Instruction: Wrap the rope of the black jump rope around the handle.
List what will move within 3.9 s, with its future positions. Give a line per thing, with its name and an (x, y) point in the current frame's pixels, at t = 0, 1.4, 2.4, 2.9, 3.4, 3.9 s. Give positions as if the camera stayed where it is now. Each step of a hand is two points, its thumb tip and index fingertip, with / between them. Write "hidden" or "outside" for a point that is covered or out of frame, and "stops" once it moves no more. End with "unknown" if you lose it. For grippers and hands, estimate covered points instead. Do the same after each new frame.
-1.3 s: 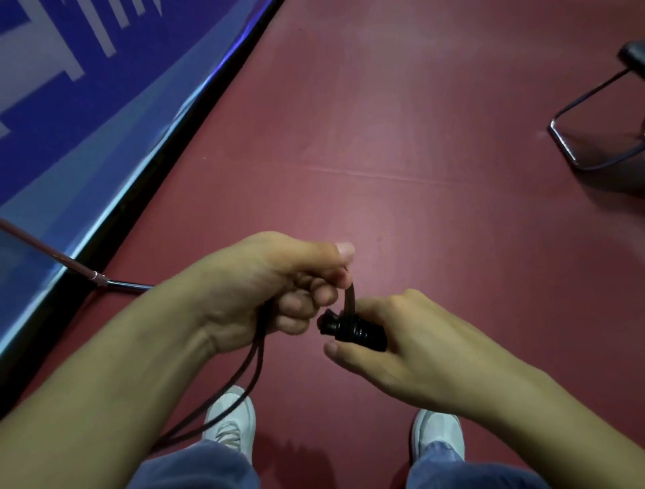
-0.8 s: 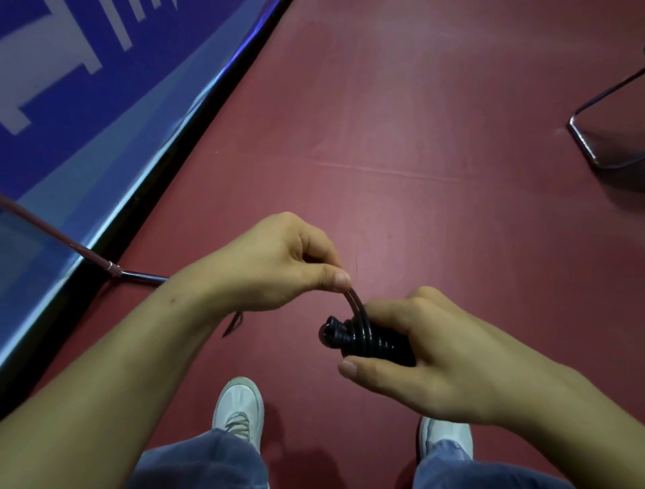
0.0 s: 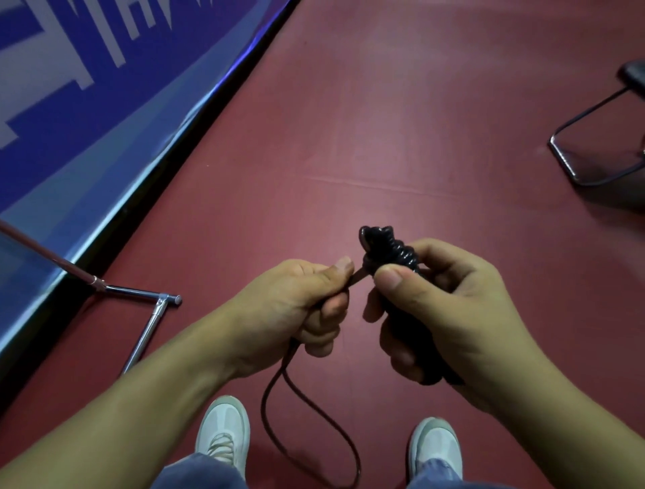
black jump rope: (405, 308) (405, 302) (359, 347) (333, 380) (357, 342) (391, 309)
left hand: (355, 261)/(324, 313) (349, 268)/(361, 268) (360, 347)/(356, 335) (345, 344)/(336, 340) (350, 301)/(322, 333) (365, 286)/(355, 316)
right hand: (376, 280)/(376, 275) (385, 271)/(357, 271) (308, 354)/(334, 374) (287, 418)/(343, 409) (319, 373)/(361, 361) (362, 316)/(370, 286)

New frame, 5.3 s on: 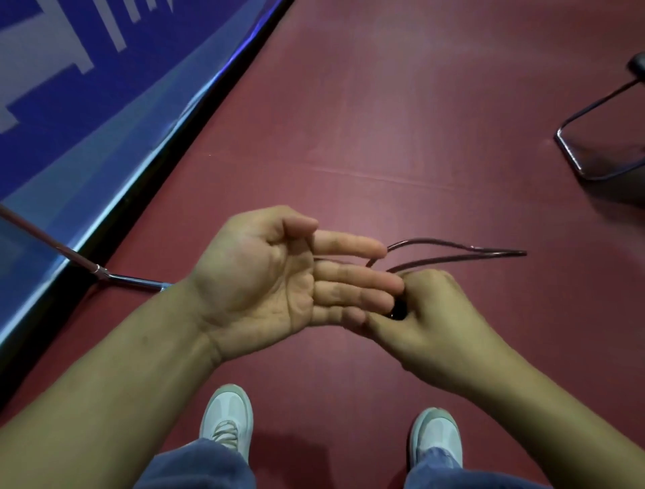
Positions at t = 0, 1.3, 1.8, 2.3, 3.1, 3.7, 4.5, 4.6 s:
black jump rope: (397, 307) (405, 321) (399, 312) (412, 290) (397, 269) (370, 289) (375, 274) (380, 266)
left hand: (324, 233)/(387, 269) (372, 286)/(387, 285) unknown
right hand: (349, 310)/(388, 330) (392, 316)/(377, 343) (363, 350)/(424, 317) (380, 313)/(419, 291) (370, 272)/(397, 285) (333, 304)/(383, 309) (340, 284)/(383, 285) (349, 275)/(384, 280)

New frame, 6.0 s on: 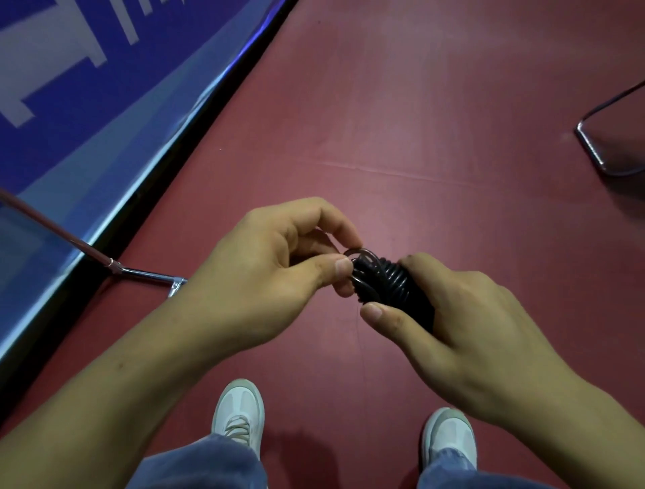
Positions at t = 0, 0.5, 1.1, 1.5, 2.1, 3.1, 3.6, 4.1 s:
black jump rope: (398, 288) (383, 302) (388, 304) (403, 305) (406, 307) (430, 306) (437, 293) (425, 304)
left hand: (348, 263)/(360, 251) (356, 267)/(381, 256) (350, 278)/(375, 259) (354, 265)/(375, 248) (362, 250)/(376, 240) (381, 254)/(407, 238) (404, 243)/(417, 224) (418, 269)/(415, 225)
right hand: (369, 307)/(407, 301) (364, 316)/(395, 316) (392, 297)/(381, 311) (399, 286)/(369, 250) (392, 256)/(374, 241) (417, 219)/(430, 251) (426, 214)/(427, 234) (409, 219)/(410, 241)

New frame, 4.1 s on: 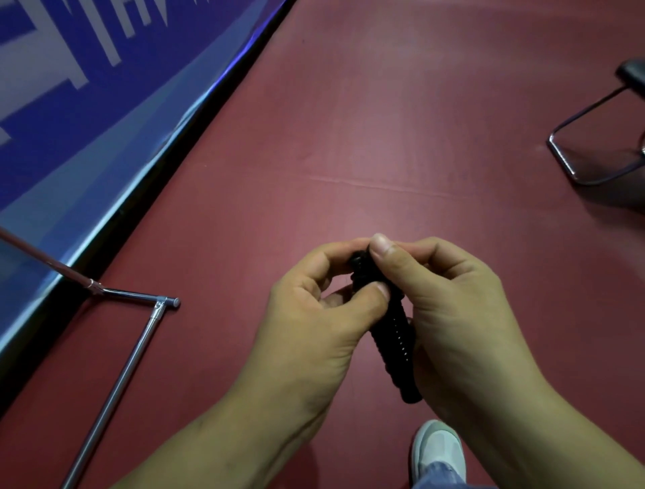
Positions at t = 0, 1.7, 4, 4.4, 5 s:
black jump rope: (391, 325) (328, 328) (339, 365) (334, 363) (332, 356)
left hand: (385, 290)/(381, 247) (352, 270)/(375, 299) unknown
right hand: (372, 243)/(374, 264) (385, 288)/(380, 262) (373, 301)/(366, 287) (370, 306)/(380, 298) (363, 306)/(370, 278)

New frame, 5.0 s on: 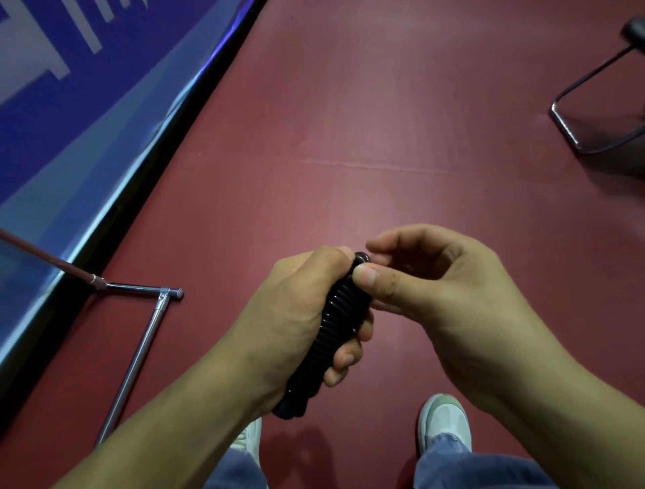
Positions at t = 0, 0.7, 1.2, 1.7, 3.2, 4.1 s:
black jump rope: (329, 333) (351, 296) (356, 296) (353, 277) (360, 274) (327, 301)
left hand: (363, 236)/(372, 292) (346, 253)/(360, 290) (350, 248)/(365, 283) (344, 235)/(360, 267) (352, 238)/(385, 257) (351, 242)/(364, 268)
right hand: (357, 281)/(365, 253) (343, 281)/(346, 273) (350, 272)/(366, 280) (348, 246)/(347, 258) (367, 237)/(377, 248) (355, 245)/(359, 248)

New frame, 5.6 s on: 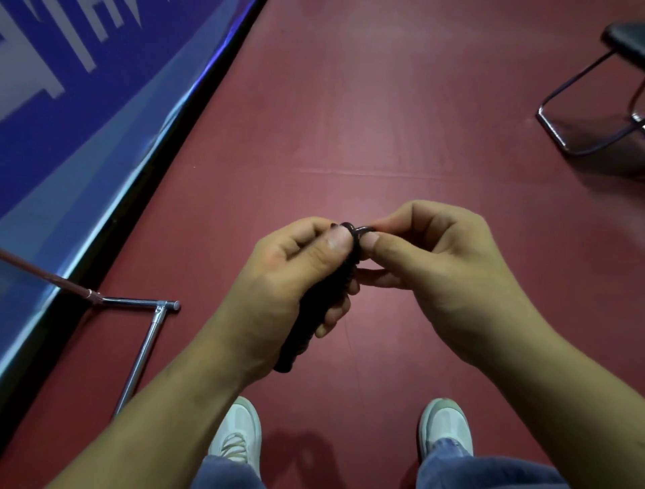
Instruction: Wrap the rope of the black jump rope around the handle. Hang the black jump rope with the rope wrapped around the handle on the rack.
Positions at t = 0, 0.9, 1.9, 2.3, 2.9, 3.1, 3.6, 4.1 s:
black jump rope: (317, 300) (300, 289) (235, 281) hidden hidden hidden hidden hidden
left hand: (349, 236)/(361, 250) (338, 253)/(339, 257) unknown
right hand: (364, 238)/(371, 245) (353, 250)/(368, 262) (283, 192)/(284, 223) unknown

